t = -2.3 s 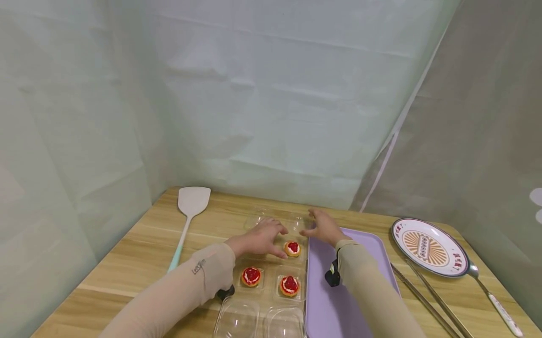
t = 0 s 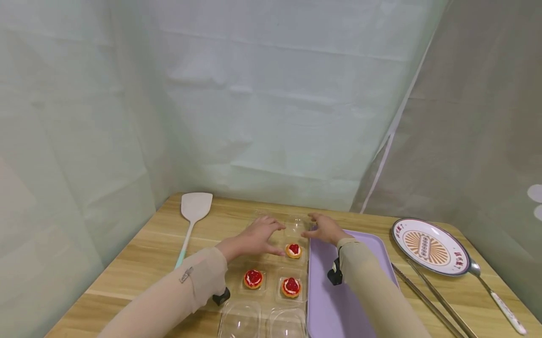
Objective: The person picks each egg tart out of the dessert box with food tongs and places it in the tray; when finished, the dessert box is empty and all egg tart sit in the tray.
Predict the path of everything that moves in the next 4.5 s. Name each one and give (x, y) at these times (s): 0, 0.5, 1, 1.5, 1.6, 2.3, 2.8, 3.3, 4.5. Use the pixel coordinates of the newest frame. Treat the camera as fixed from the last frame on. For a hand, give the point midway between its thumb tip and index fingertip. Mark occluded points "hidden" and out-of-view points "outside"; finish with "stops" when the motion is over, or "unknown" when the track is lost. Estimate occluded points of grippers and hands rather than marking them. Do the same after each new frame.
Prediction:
metal food tongs: (440, 308) (440, 308) (440, 308) (440, 308) (440, 308) (440, 308) (440, 308) (440, 308) (436, 297)
left hand: (276, 242) (271, 239) (266, 242) (268, 255) (269, 258) (265, 275) (268, 279) (272, 280) (273, 280)
right hand: (296, 225) (303, 218) (306, 218) (317, 232) (320, 236) (355, 272) (382, 285) (404, 286) (426, 299)

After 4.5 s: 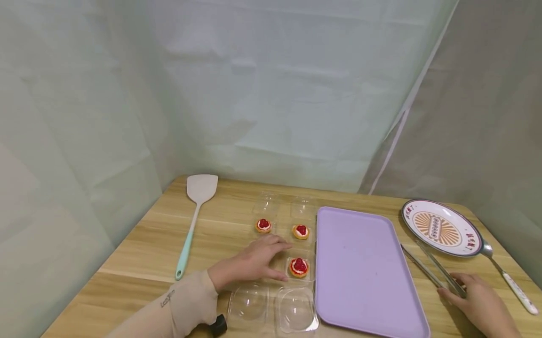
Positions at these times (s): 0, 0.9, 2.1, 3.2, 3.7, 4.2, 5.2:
metal food tongs: (446, 281) (453, 280) (429, 256) (377, 264) (362, 271) stops
right hand: (435, 281) (442, 280) (408, 260) (356, 264) (345, 273) stops

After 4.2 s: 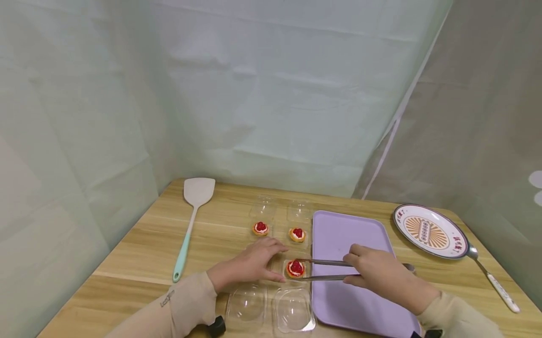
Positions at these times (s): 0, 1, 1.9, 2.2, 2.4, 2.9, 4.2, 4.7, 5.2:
metal food tongs: (354, 270) (356, 270) (382, 270) (393, 273) (400, 276) (411, 284) (422, 299) (421, 291) (398, 273)
egg tart with large red topping: (296, 269) (297, 265) (316, 256) (326, 257) (330, 259) (342, 266) (353, 281) stops
right hand: (337, 276) (339, 275) (361, 273) (371, 277) (376, 279) (389, 288) (403, 304) (400, 293) (381, 276)

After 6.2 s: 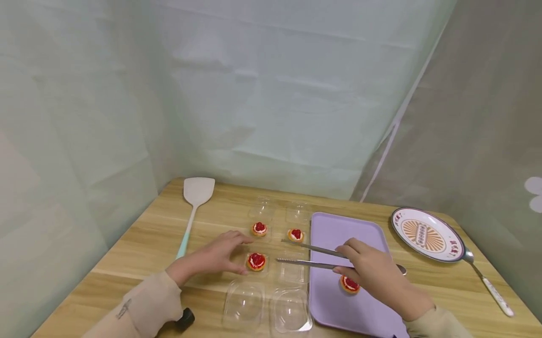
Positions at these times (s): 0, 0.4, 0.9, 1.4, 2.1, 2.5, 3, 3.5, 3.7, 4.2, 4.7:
metal food tongs: (341, 261) (320, 262) (309, 262) (308, 259) (309, 259) (314, 257) (333, 252) (356, 253) (364, 255) (381, 265) (390, 279)
egg tart with large red topping: (257, 262) (257, 262) (257, 262) (257, 262) (258, 260) (261, 255) (273, 247) (292, 245) (298, 246) (313, 254) (323, 267)
right hand: (327, 264) (306, 265) (297, 264) (296, 262) (297, 263) (300, 260) (317, 256) (338, 257) (343, 259) (360, 269) (369, 285)

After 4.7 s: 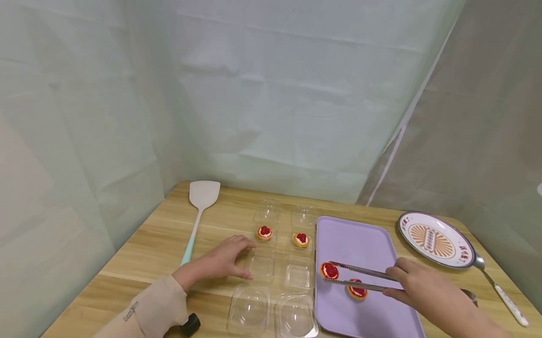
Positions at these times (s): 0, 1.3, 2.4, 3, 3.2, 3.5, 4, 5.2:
metal food tongs: (398, 284) (397, 296) (387, 269) (369, 248) (361, 246) (354, 244) (350, 245) (363, 248)
egg tart with large red topping: (329, 271) (329, 283) stops
egg tart with red berries and cream: (301, 240) (301, 240) (301, 240) (301, 240) (301, 240) (301, 240) (301, 240) (311, 235)
right hand: (376, 290) (378, 299) (370, 268) (352, 249) (346, 247) (339, 246) (334, 249) (345, 250)

